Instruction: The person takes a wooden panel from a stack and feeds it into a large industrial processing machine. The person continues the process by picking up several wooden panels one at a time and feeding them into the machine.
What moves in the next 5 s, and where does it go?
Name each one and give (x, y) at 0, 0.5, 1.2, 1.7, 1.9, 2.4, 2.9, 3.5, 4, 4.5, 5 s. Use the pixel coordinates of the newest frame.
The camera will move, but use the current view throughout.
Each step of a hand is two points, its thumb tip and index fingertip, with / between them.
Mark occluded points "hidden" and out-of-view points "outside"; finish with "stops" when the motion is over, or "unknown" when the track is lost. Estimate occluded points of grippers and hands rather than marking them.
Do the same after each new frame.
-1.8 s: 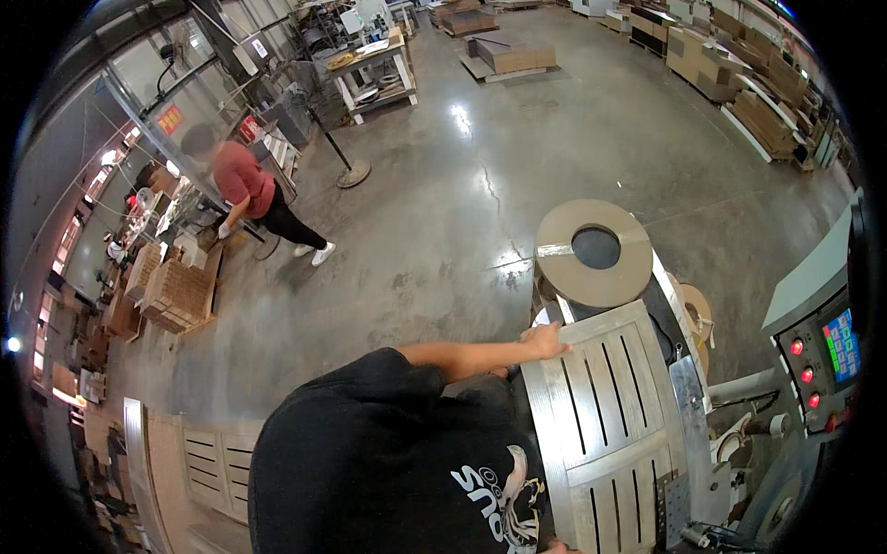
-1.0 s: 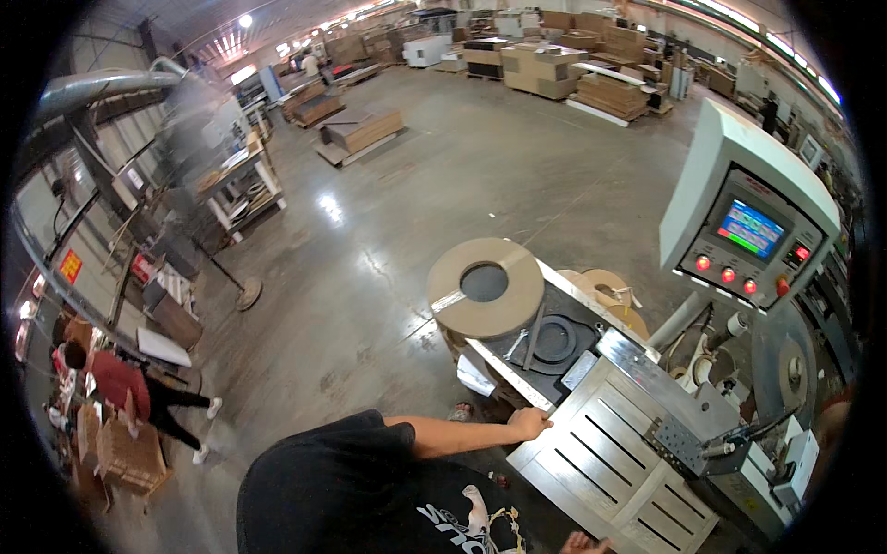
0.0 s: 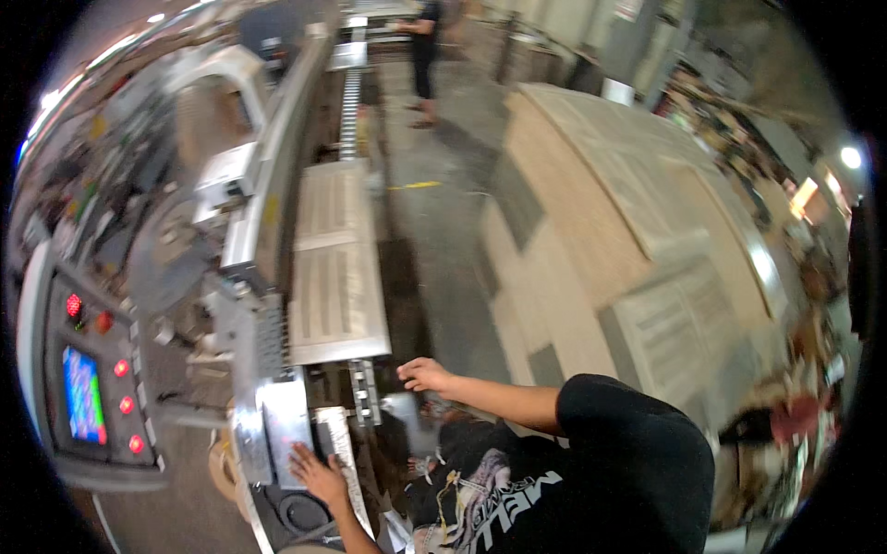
slotted wooden panel: (679, 335) (679, 335) (713, 344) (708, 364) (661, 367) (663, 413) (596, 462) (386, 508) (328, 470) (326, 432) (317, 368)
left hand: (329, 458)/(297, 447) (328, 450)/(295, 442) (449, 425)/(434, 417) (555, 406)/(557, 404) (498, 416)/(504, 432) (435, 444)/(445, 459) (337, 508)/(345, 512) outside outside outside (394, 548)/(398, 553)
right hand: (400, 371)/(399, 374) (619, 381)/(639, 369) (622, 399)/(638, 385) (615, 446)/(612, 436) (623, 455)/(613, 452) (624, 443)/(597, 444) (575, 453)/(548, 458) (468, 432)/(466, 438) (398, 405)/(405, 413) (386, 395)/(405, 409) (376, 356)/(407, 372)

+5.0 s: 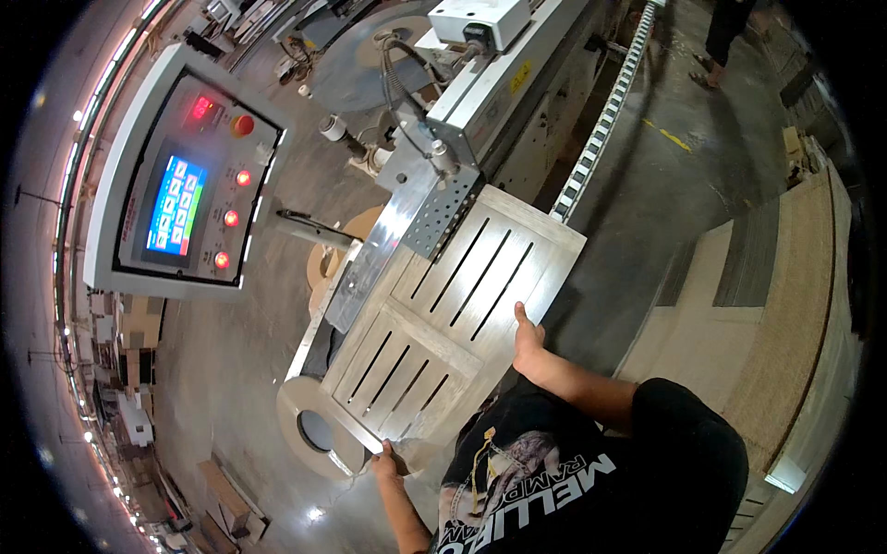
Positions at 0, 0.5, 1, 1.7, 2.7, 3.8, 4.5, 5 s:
slotted wooden panel: (443, 324) (487, 289) (541, 278) (684, 156) stops
slotted wooden panel: (753, 515) (753, 515) (753, 515) (753, 515) outside (645, 549) (488, 520) (390, 461)
left hand: (384, 440)/(383, 444) (406, 403)/(404, 406) (422, 360)/(422, 353) (487, 365)/(464, 330) (520, 409)/(522, 399) (557, 461)/(555, 460) (377, 435)/(382, 435) (353, 461)/(355, 462)
right hand: (520, 300)/(534, 328) (542, 246)/(557, 271) (586, 279)/(574, 284) (611, 419)/(617, 412) (642, 510)/(661, 512) outside/(611, 534) (568, 504)/(557, 487) (503, 427)/(500, 421)

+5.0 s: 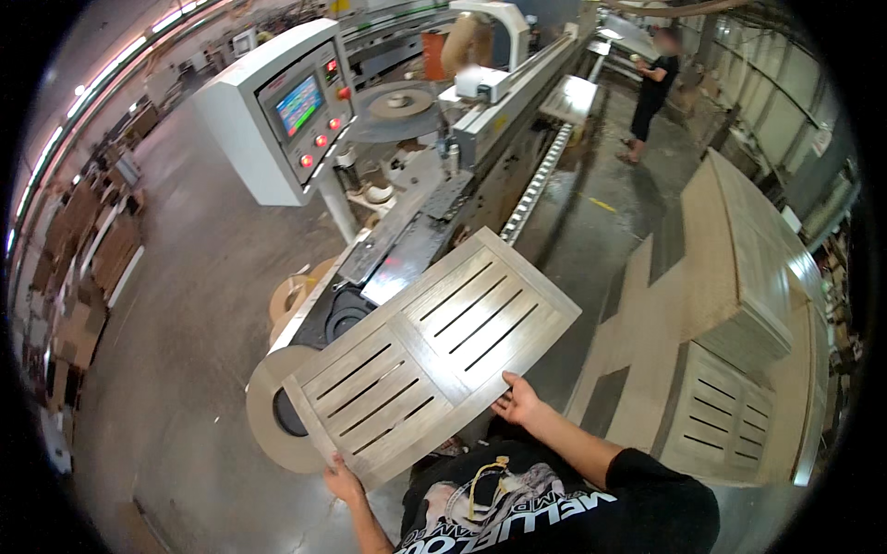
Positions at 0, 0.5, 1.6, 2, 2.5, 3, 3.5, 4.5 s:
slotted wooden panel: (423, 357) (417, 317) (457, 255) (470, 239) (480, 215) (507, 189) (517, 180) (570, 86)
left hand: (335, 456)/(333, 467) (349, 457)/(360, 463) (384, 420)/(377, 433) (416, 373)/(403, 384) (426, 361)/(414, 370) (418, 322)/(393, 312) (415, 326)/(395, 303) (418, 322)/(402, 292)
right hand: (503, 373)/(496, 380) (493, 308)/(487, 327) (503, 251)/(509, 283) (511, 232)/(514, 256) (506, 247)/(511, 260) (494, 285)/(499, 301) (501, 267)/(498, 274) (656, 444)/(680, 447)

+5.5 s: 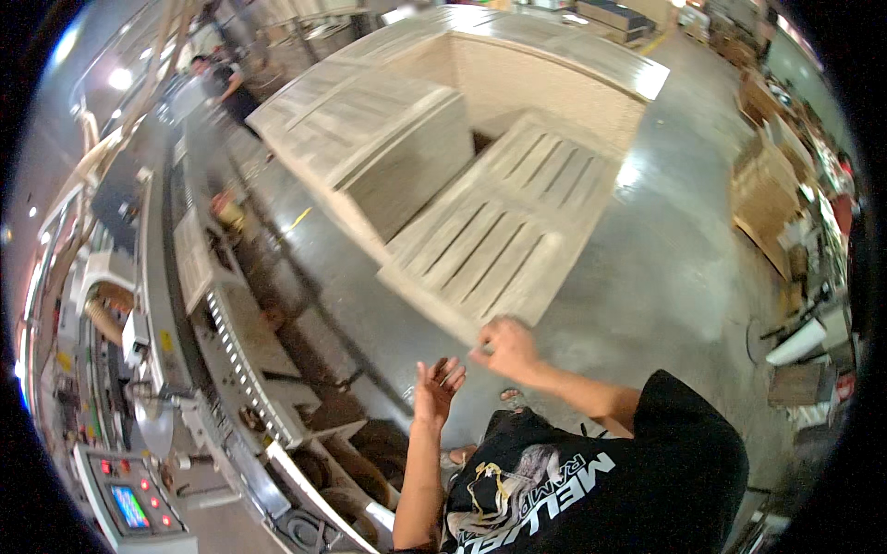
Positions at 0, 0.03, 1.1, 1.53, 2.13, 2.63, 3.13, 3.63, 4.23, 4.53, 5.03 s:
slotted wooden panel: (502, 229) (498, 229) (370, 419) (295, 458) (271, 482) (256, 466) (249, 447) (224, 428) (206, 393) (194, 364) (187, 337)
left hand: (418, 364)/(443, 362) (418, 360)/(444, 358) (329, 488)/(346, 494) (327, 540)/(347, 536) outside outside (396, 551)/(418, 546) (361, 520)/(390, 526) (312, 475)/(340, 486) (293, 480)/(295, 494) (301, 490)/(292, 493)
right hand: (474, 356)/(486, 342) (469, 364)/(481, 351) (509, 363)/(475, 375) (385, 382)/(378, 393) (305, 405)/(318, 416) (286, 403)/(302, 419) (286, 396)/(308, 406) (265, 366)/(281, 377) (255, 354)/(273, 357) (295, 406)/(316, 407) (275, 375)/(285, 378)

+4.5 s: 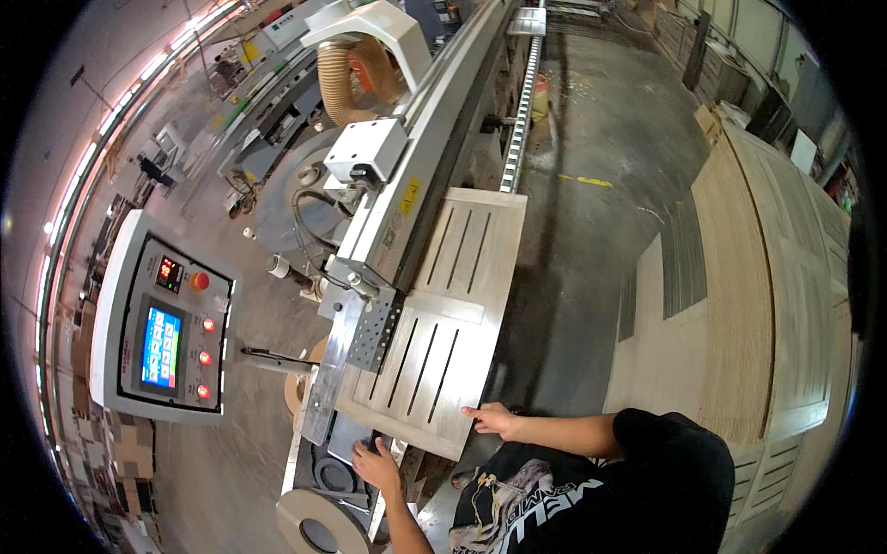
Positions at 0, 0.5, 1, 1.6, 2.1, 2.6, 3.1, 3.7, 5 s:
slotted wooden panel: (441, 312) (460, 261) (470, 233) (494, 183) stops
slotted wooden panel: (765, 478) (765, 478) (765, 478) (765, 478) (765, 478) (735, 500) (725, 520) (643, 544) (372, 501)
left hand: (379, 441)/(363, 446) (371, 447)/(359, 436) (372, 440)/(361, 431) (382, 440)/(366, 429) (378, 442)/(363, 429) (477, 468)/(467, 454) (610, 511)/(607, 513) (475, 500)/(483, 495) (350, 551)/(358, 549)
right hand: (464, 405)/(473, 412) (477, 354)/(479, 361) (487, 333)/(489, 341) (604, 439)/(620, 426) (665, 515)/(690, 508) (659, 514)/(684, 507) (618, 543)/(638, 528) outside (467, 461)/(457, 465)

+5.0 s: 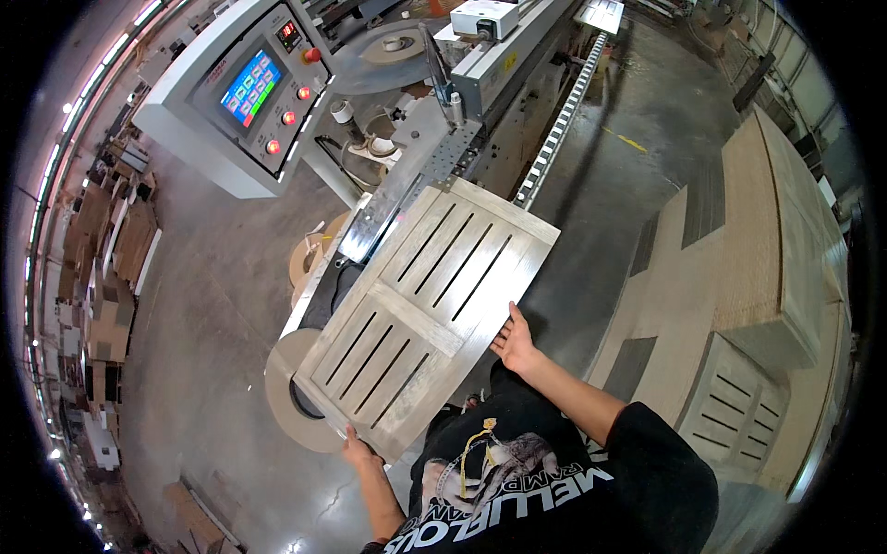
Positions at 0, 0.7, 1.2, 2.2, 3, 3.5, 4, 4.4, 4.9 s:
slotted wooden panel: (420, 316) (431, 291) (449, 250) (492, 190) (521, 142) (566, 103) (566, 103) (566, 103) hidden
left hand: (349, 424)/(357, 426) (358, 434)/(371, 435) (375, 413)/(386, 418) (436, 314)/(439, 328) (414, 291)/(405, 272) (422, 292)/(416, 276) (397, 279)/(395, 262) (455, 290)/(442, 279) (637, 346)/(621, 353)
right hand: (515, 301)/(494, 318) (518, 251)/(519, 275) (538, 219)/(528, 236) (564, 166)/(562, 174) (529, 239)/(527, 245) (522, 302)/(531, 292) (616, 352)/(631, 338) (668, 414)/(694, 417) (651, 411)/(686, 406)

